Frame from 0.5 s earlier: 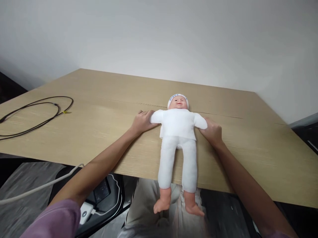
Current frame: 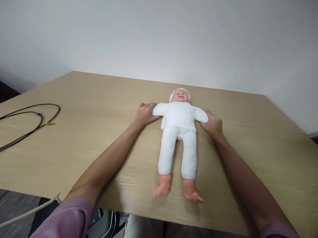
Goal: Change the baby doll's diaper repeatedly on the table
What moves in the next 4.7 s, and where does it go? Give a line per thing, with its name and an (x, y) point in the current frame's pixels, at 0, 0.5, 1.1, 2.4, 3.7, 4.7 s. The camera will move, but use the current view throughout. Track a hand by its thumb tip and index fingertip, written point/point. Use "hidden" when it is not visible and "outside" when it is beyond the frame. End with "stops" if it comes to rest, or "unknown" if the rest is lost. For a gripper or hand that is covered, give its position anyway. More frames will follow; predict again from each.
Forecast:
baby doll in white outfit: (179, 123) (178, 115) (179, 112) (180, 116) stops
white diaper with orange print: hidden hidden hidden outside outside (179, 224)
left hand: (163, 116)/(156, 108) (162, 109)/(158, 102) (147, 111)/(145, 106) outside outside (167, 149)/(196, 155)
right hand: (199, 118)/(203, 115) (196, 112)/(199, 109) (207, 119)/(208, 114) outside (167, 230)/(166, 200) (161, 215)/(161, 189)

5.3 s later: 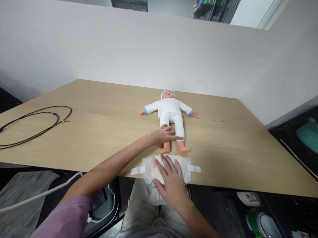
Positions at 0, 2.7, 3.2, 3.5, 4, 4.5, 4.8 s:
baby doll in white outfit: (170, 112) (161, 100) (163, 97) (163, 96) (162, 98) (169, 107) (169, 108)
white diaper with orange print: (165, 172) hidden hidden hidden (165, 134) stops
left hand: (163, 144)/(183, 138) (171, 112)/(179, 111) (171, 111)/(180, 111) (170, 112)/(180, 108) (170, 114)/(179, 109) (171, 133)/(178, 131) (162, 136)/(169, 130)

